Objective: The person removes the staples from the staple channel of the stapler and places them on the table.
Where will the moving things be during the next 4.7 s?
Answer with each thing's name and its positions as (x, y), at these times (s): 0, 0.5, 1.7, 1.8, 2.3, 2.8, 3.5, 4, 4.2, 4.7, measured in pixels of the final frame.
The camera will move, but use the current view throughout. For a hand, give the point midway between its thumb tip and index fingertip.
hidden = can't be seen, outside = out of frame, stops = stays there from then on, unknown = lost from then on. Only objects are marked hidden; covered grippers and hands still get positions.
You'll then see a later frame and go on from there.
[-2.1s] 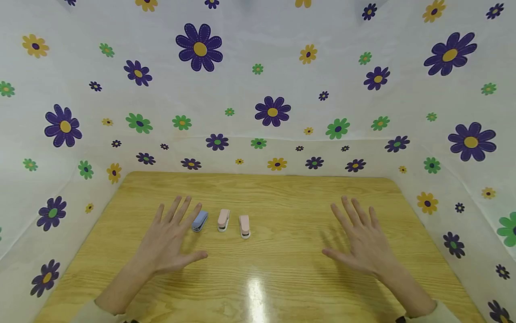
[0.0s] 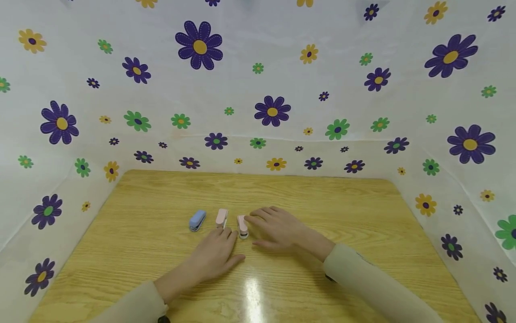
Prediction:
pink mini stapler: (243, 227) (243, 229) (288, 238) (294, 240) (317, 242) (324, 239) stops
left hand: (242, 243) (246, 236) (283, 241) (288, 242) (310, 242) (317, 239) stops
right hand: (251, 228) (246, 223) (293, 233) (299, 236) (321, 240) (328, 236) (322, 237) stops

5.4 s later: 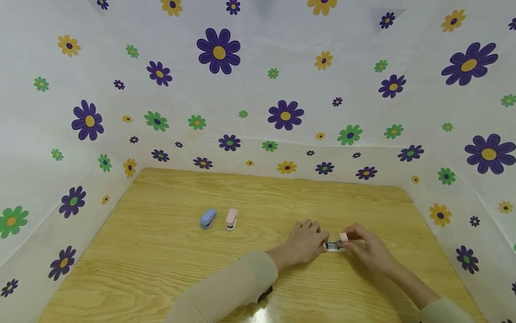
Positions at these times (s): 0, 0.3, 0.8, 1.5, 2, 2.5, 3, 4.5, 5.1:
right hand: (341, 237) (350, 236) (358, 236) (360, 227) (357, 224) (344, 237) (339, 241) (335, 240) (343, 245)

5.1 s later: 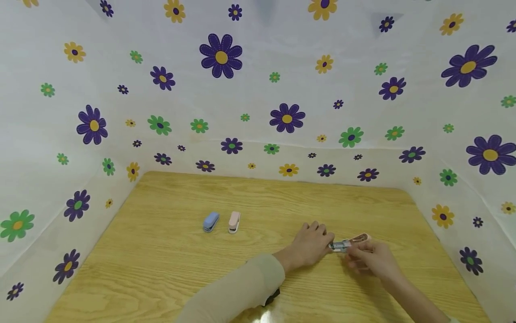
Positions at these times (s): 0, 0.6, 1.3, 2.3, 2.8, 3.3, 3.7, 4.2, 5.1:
pink mini stapler: (234, 223) (234, 223) (234, 223) (234, 223) (235, 219) (235, 220) (240, 222) (250, 228) (260, 233)
left hand: (331, 245) (334, 244) (328, 243) (253, 226) (235, 223) (235, 226) (238, 225) (245, 229) (257, 234)
right hand: (345, 247) (348, 264) (349, 263) (308, 246) (282, 240) (267, 235) (265, 228) (259, 225) (266, 230)

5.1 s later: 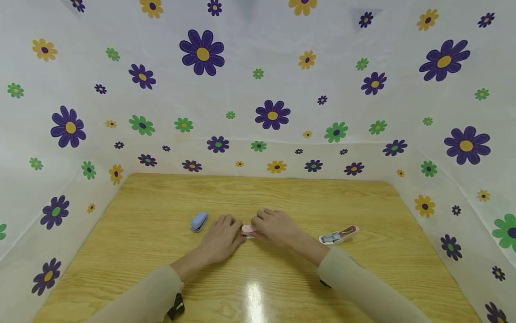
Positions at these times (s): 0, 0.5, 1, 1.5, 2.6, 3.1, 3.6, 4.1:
pink mini stapler: (248, 231) (261, 233) (263, 233) (264, 234) (270, 234) stops
left hand: (246, 232) (258, 236) stops
right hand: (255, 228) (267, 231) (265, 232) (265, 231) (280, 229) (289, 232) stops

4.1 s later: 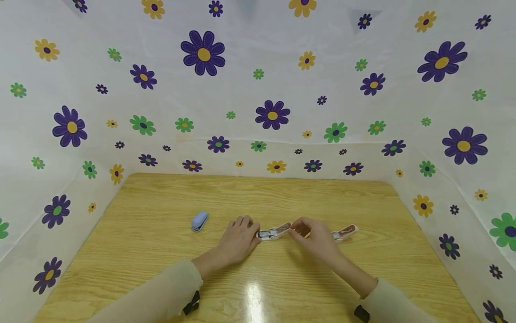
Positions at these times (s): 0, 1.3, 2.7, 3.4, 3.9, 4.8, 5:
pink mini stapler: (274, 232) (267, 234) (264, 234) (274, 231) stops
silver strip of staples: hidden hidden hidden (274, 235) (280, 256) hidden hidden
left hand: (261, 234) (261, 233) (261, 234) (261, 234) (261, 234) (249, 232) (236, 230)
right hand: (289, 229) (271, 233) (268, 232) (277, 236) (284, 253) (277, 254) (266, 248)

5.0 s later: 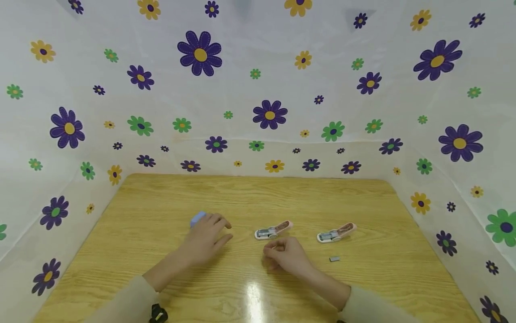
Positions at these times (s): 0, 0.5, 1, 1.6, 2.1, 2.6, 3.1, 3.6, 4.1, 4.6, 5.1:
blue mini stapler: (197, 219) (198, 220) (199, 220) (200, 222) (205, 230) (203, 231) (201, 231) (201, 231) (205, 229) (211, 231) (213, 230)
left hand: (234, 229) (202, 221) (197, 221) (200, 225) (207, 232) stops
right hand: (265, 247) (234, 233) (218, 223) (211, 220) (212, 226) (210, 229) (205, 230) (206, 229) (211, 226) (225, 227) (229, 226)

